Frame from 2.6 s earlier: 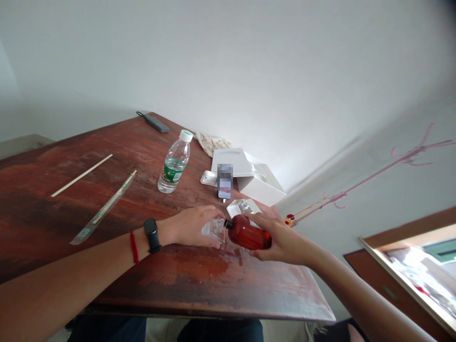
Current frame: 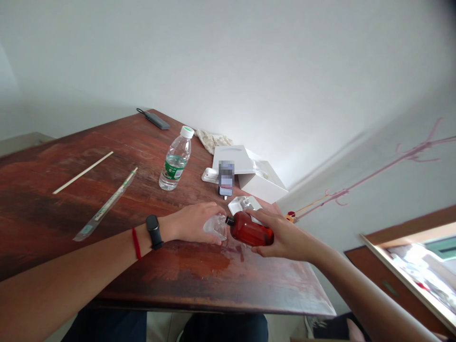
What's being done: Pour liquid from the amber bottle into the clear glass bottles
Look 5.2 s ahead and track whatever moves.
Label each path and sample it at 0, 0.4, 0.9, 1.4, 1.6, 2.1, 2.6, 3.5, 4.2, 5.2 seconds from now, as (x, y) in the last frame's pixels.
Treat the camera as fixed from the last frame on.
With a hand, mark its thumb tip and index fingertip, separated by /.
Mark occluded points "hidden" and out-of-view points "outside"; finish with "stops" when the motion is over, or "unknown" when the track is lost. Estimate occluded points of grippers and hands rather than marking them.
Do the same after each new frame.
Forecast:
amber bottle: (251, 230) (250, 229) (251, 229) (251, 229) (250, 230) (249, 232) (247, 233) (246, 209) (235, 215) (232, 213)
square clear glass bottle: (216, 226) (216, 226) (216, 226) (216, 226) (215, 227) (216, 226) (216, 226) (208, 201) (199, 194) (202, 194)
left hand: (221, 245)/(229, 219) (222, 245)/(229, 219) (222, 244)/(229, 220) (222, 244)/(229, 220) (221, 245)/(227, 219) (222, 246)/(227, 218) (222, 246)/(227, 217) (215, 206)/(209, 182) (205, 197)/(195, 177) (218, 207)/(226, 196)
right hand: (257, 248)/(240, 216) (258, 248)/(240, 217) (258, 248)/(240, 217) (258, 248)/(240, 216) (258, 249)/(240, 219) (254, 252)/(240, 218) (246, 253)/(240, 217) (240, 212)/(251, 195) (228, 231)/(238, 198) (224, 230)/(233, 197)

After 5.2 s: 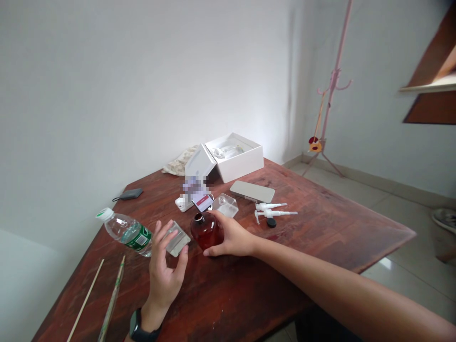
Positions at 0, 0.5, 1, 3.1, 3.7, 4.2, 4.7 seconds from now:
amber bottle: (207, 233) (209, 232) (210, 232) (208, 245) (225, 207) stops
square clear glass bottle: (227, 206) (227, 206) (227, 206) (222, 203) (193, 236) (211, 247) (207, 252)
left hand: (183, 245)/(178, 233) (184, 249)/(182, 240) (187, 255)/(192, 257) (224, 211)/(213, 206) (192, 244)/(183, 230) (211, 263)/(201, 234) (205, 264)/(200, 234)
right hand: (204, 261)/(202, 215) (204, 259)/(203, 214) (206, 257)/(203, 213) (205, 273)/(197, 222) (215, 220)/(226, 187) (220, 210)/(232, 190) (219, 211)/(229, 188)

